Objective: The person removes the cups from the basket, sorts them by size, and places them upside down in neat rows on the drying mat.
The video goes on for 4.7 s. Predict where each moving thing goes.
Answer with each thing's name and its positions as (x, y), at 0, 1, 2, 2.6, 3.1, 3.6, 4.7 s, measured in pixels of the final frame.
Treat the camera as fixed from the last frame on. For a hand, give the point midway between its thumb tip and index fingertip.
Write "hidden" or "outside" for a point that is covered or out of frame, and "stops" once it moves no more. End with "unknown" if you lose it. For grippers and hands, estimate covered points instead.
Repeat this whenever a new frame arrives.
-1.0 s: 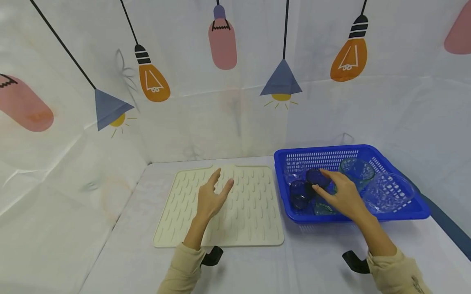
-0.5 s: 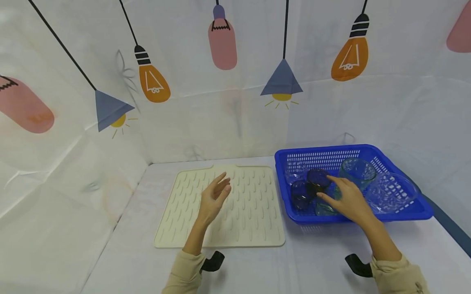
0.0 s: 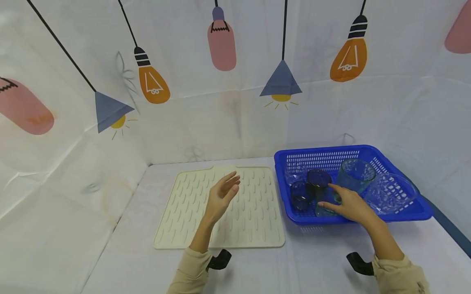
small pale green glass: (325, 203) (326, 204) (328, 184) (308, 182) (293, 185) (284, 187) (281, 190)
left hand: (237, 181) (261, 177) (276, 177) (288, 178) (289, 178) (288, 182) (285, 180)
right hand: (328, 197) (330, 207) (331, 182) (311, 178) (295, 179) (288, 183) (288, 176)

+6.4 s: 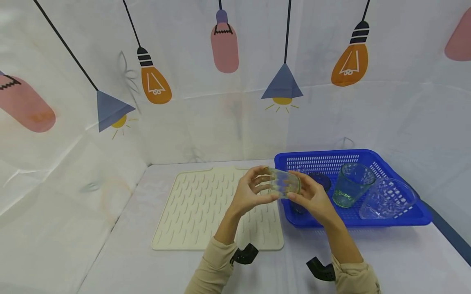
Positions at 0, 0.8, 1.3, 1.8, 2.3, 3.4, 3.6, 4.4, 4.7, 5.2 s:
small pale green glass: (283, 184) (277, 181) (263, 172) (247, 169) (232, 167) (216, 172) (212, 176) (204, 180) (198, 181) (196, 183)
left hand: (274, 182) (266, 188) (234, 224) (193, 242) (167, 251) (159, 230) stops
right hand: (290, 185) (284, 179) (271, 167) (252, 165) (233, 164) (215, 169) (211, 173) (201, 175) (194, 175) (194, 178)

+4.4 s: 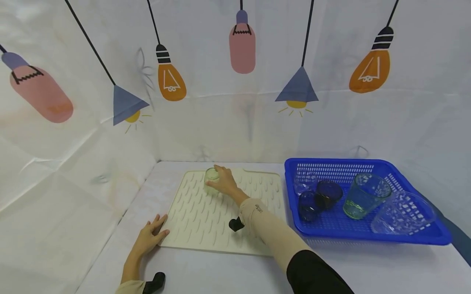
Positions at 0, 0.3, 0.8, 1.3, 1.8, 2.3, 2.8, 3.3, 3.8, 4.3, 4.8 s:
small smoky gray glass: (308, 206) (308, 206) (308, 206) (308, 206) (308, 206) (308, 206) (308, 206) (308, 206) (309, 204) (311, 208) (320, 199)
right hand: (209, 175) (202, 174) (202, 177) (217, 179) (254, 188) (311, 194) (318, 200) (314, 203) (311, 206) (312, 209) (320, 199)

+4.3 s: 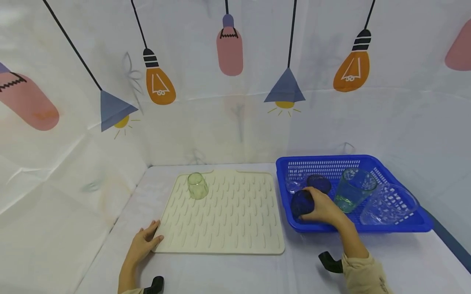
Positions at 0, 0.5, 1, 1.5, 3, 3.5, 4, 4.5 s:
small smoky gray glass: (302, 204) (311, 195) (309, 190) (305, 187) (277, 188) (268, 190) (264, 194) (261, 193)
left hand: (158, 232) (158, 232) (159, 231) (161, 223) (226, 199) (246, 193) (256, 192) (263, 192)
right hand: (304, 205) (311, 195) (310, 187) (307, 184) (277, 185) (267, 188) (262, 191) (261, 193)

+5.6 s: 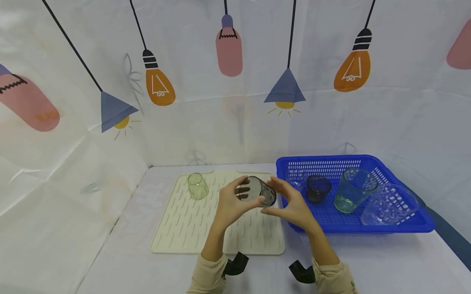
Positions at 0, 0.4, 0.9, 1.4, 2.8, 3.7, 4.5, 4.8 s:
small smoky gray glass: (260, 192) (264, 191) (268, 190) (272, 188) (255, 185) (239, 181) (228, 185) (223, 186)
left hand: (256, 189) (254, 187) (256, 188) (235, 213) (159, 240) stops
right hand: (269, 195) (271, 195) (274, 190) (279, 188) (261, 182) (242, 178) (229, 182) (223, 182)

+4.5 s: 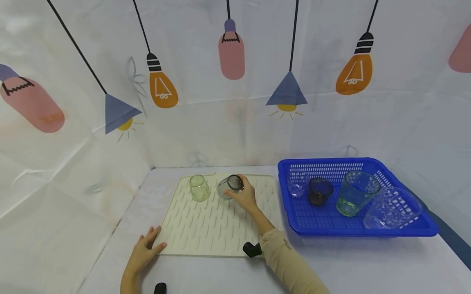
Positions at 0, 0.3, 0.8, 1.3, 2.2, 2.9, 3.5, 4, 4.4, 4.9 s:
small smoky gray glass: (230, 187) (225, 188) (220, 190) stops
right hand: (231, 184) (225, 184) (219, 187) (216, 186) (215, 187) (214, 187) (216, 187) (225, 189) (243, 187) (275, 183)

